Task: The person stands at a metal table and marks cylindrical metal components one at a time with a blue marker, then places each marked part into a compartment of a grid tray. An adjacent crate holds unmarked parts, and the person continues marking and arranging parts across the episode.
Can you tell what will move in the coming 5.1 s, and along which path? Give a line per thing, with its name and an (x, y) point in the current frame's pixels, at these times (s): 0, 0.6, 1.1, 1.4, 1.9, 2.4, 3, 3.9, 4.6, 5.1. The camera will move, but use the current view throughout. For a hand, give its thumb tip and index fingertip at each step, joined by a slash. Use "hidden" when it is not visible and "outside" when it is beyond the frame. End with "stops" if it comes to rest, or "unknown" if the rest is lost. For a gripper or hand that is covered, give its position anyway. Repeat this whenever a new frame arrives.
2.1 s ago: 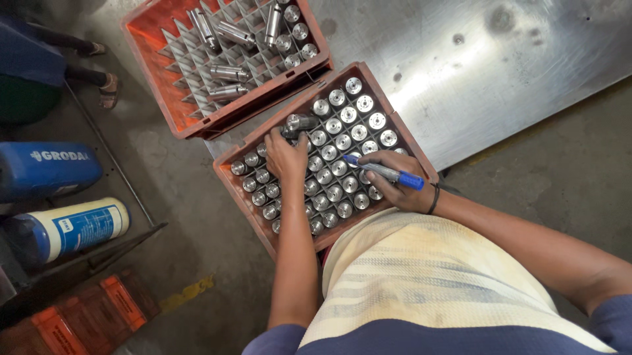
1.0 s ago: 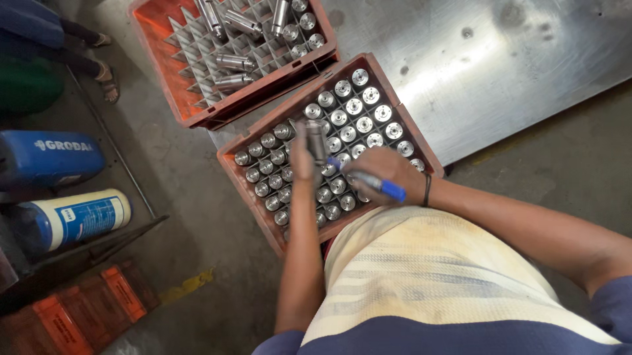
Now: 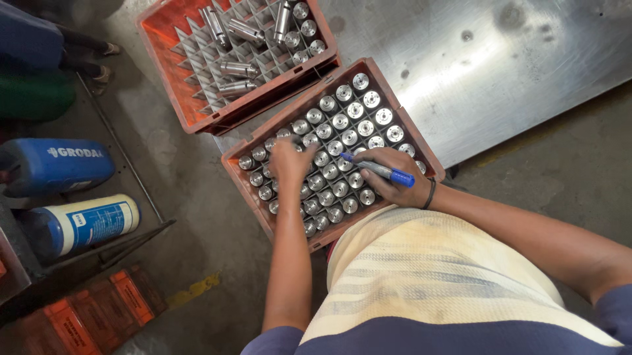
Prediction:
blue marker: (378, 170) (364, 182) (368, 184) (382, 169) (368, 182) (379, 172) (388, 164) (381, 177) (388, 170) (380, 179)
steel cylinder: hidden (324, 151) (318, 153) (313, 141) hidden hidden hidden hidden hidden hidden
steel cylinder: hidden hidden hidden hidden (320, 141) (332, 151) hidden hidden hidden hidden
steel cylinder: hidden hidden hidden hidden hidden hidden hidden hidden (310, 162) (331, 163)
left hand: (314, 144)/(296, 136) (308, 138)/(328, 136) (317, 141)/(316, 137) (328, 142)/(309, 135) (305, 127)/(319, 123) (329, 136)/(332, 134) (345, 150)/(324, 144) (332, 141)/(331, 135) (323, 161)/(306, 151) (316, 146)/(324, 140)
right hand: (362, 173)/(355, 161) (350, 190)/(342, 177) (355, 184)/(348, 173) (366, 172)/(359, 160) (358, 179)/(349, 166) (360, 182)/(353, 173) (372, 165)/(366, 151) (362, 185)/(355, 175) (370, 174)/(363, 161) (361, 193)/(353, 182)

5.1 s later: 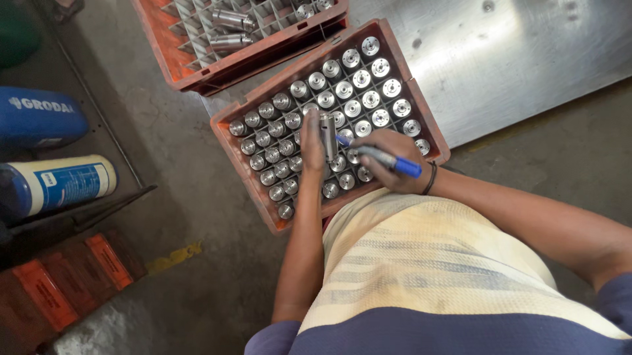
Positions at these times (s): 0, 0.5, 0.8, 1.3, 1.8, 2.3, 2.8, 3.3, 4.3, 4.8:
blue marker: (381, 156) (383, 152) (379, 153) (365, 178) (370, 162) (376, 153) (368, 160) (367, 155) stops
steel cylinder: (281, 101) (281, 101) (281, 101) (281, 101) (281, 101) (281, 101) (281, 101) (281, 101) (314, 135) (284, 109)
steel cylinder: hidden hidden hidden (317, 138) (301, 139) hidden hidden hidden hidden hidden
steel cylinder: hidden hidden hidden hidden hidden (279, 124) (319, 135) (293, 124) hidden hidden
left hand: (313, 117)/(321, 110) (329, 138)/(306, 122) (309, 142)/(291, 133) (295, 122)/(322, 117) (309, 136)/(298, 130) (292, 123)/(278, 112) (302, 120)/(317, 116) (303, 123)/(285, 115) (303, 118)/(312, 112) (292, 113)/(267, 100)
right hand: (360, 169)/(352, 157) (365, 157)/(358, 145) (363, 156)/(356, 144) (349, 175)/(340, 162) (352, 169)/(344, 156) (355, 159)/(348, 146) (351, 172)/(341, 161) (351, 160)/(343, 148) (350, 171)/(341, 160) (349, 159)/(342, 146)

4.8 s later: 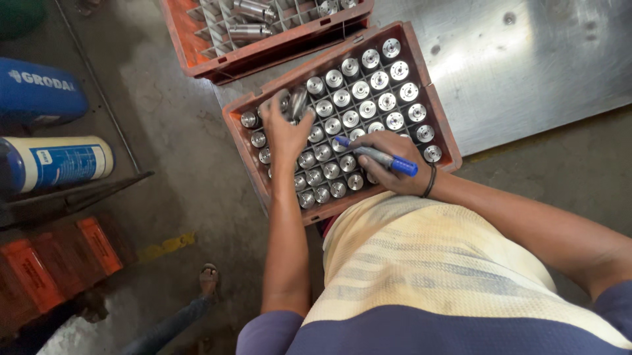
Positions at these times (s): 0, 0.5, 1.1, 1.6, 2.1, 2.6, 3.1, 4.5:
blue marker: (378, 156) (373, 165) (371, 162) (370, 158) (360, 163) (366, 164) (369, 160) (367, 165)
steel cylinder: (276, 107) (271, 111) (322, 138) (282, 104) stops
steel cylinder: hidden hidden hidden hidden (311, 125) (319, 137) hidden hidden
left hand: (303, 109)/(280, 94) (264, 106)/(261, 97) (317, 121)/(318, 114) (293, 126)/(271, 112) (287, 109)/(309, 109) (310, 122)/(315, 115) (304, 147)/(284, 136) (295, 155)/(269, 141)
right hand: (361, 159)/(354, 146) (356, 169)/(348, 156) (352, 172)/(345, 162) (352, 162)/(347, 150) (345, 170)/(336, 156) (350, 172)/(343, 159) (353, 164)/(347, 151) (351, 169)/(342, 158)

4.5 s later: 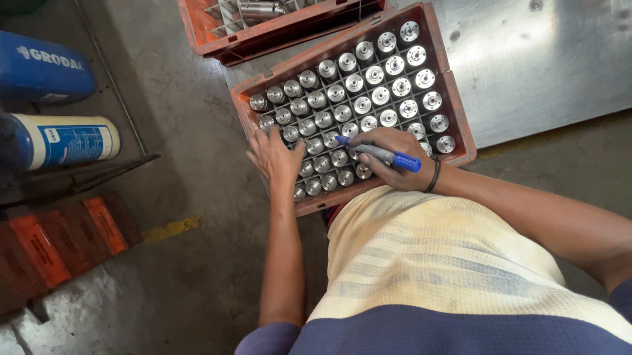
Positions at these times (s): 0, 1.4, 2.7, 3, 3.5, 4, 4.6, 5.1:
blue marker: (379, 153) (374, 156) (368, 165) (364, 176) (369, 160) (376, 152) (365, 161) (368, 162)
steel cylinder: hidden hidden (270, 136) (321, 134) (300, 138) hidden hidden hidden
steel cylinder: hidden hidden hidden hidden hidden hidden (320, 129) (301, 132)
left hand: (304, 142)/(277, 126) (301, 155)/(271, 137) (257, 131)/(266, 120) (298, 120)/(318, 115) (297, 127)/(291, 121) (277, 131)/(260, 117) (298, 118)/(313, 111) (295, 116)/(294, 112)
right hand: (362, 157)/(354, 145) (357, 161)/(350, 149) (353, 170)/(345, 157) (353, 170)/(345, 160) (355, 165)/(346, 154) (359, 158)/(351, 146) (349, 170)/(341, 158) (352, 166)/(345, 154)

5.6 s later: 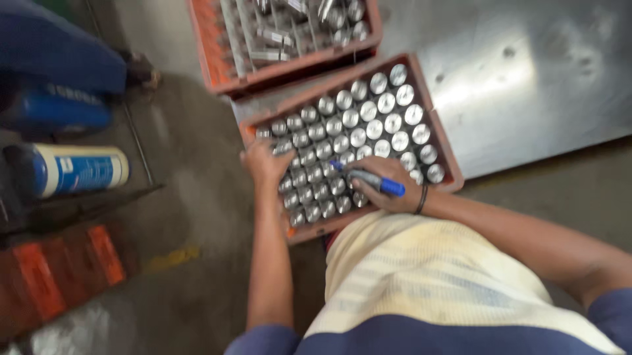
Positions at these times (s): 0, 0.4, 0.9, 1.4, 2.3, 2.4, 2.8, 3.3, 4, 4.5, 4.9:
blue marker: (368, 177) (359, 178) (357, 142) (383, 168) (364, 197) (372, 177) (368, 178) (373, 174) (367, 185) (382, 170) (483, 163)
steel cylinder: hidden (319, 156) (278, 146) hidden hidden hidden hidden hidden hidden hidden hidden
steel cylinder: (279, 127) (279, 127) (279, 127) (279, 127) (324, 154) (326, 157) (286, 142) (286, 127) stops
steel cylinder: (264, 133) (264, 133) (264, 133) (264, 133) (264, 133) (264, 133) (264, 133) (259, 134) (320, 161) (263, 137) (267, 134)
left hand: (291, 152)/(272, 141) (301, 145)/(310, 137) (288, 141)/(282, 140) (282, 138)/(268, 138) (303, 141)/(317, 132) (311, 140)/(314, 133) (288, 137)/(283, 132) (268, 141)/(250, 129) (308, 140)/(320, 135) (271, 140)/(249, 124) (343, 133)/(336, 128)
right hand: (354, 182)/(349, 170) (346, 194)/(339, 182) (347, 161)/(340, 141) (364, 166)/(355, 150) (351, 192)/(342, 179) (354, 189)/(346, 176) (353, 184)/(345, 171) (359, 176)/(353, 164) (354, 195)/(346, 182) (366, 173)/(360, 159) (457, 154)/(455, 143)

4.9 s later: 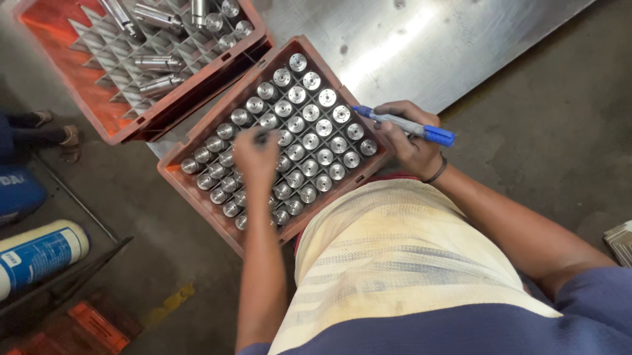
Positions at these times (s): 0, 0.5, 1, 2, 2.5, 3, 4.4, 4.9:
blue marker: (405, 124) (372, 159) (374, 155) (367, 145) (388, 91) outside hidden hidden
steel cylinder: hidden (292, 108) (316, 122) (322, 125) (353, 120) hidden hidden hidden
left hand: (273, 134)/(265, 131) (285, 93)/(289, 92) (284, 102)/(326, 101) (293, 104)/(332, 106) (324, 85)/(351, 90) (312, 105)/(320, 108) (257, 142)/(263, 142) (262, 146)/(268, 144)
right hand: (378, 124)/(374, 113) (356, 152)/(352, 144) (356, 149)/(352, 136) (352, 141)/(351, 129) (368, 110)/(370, 89) outside unknown

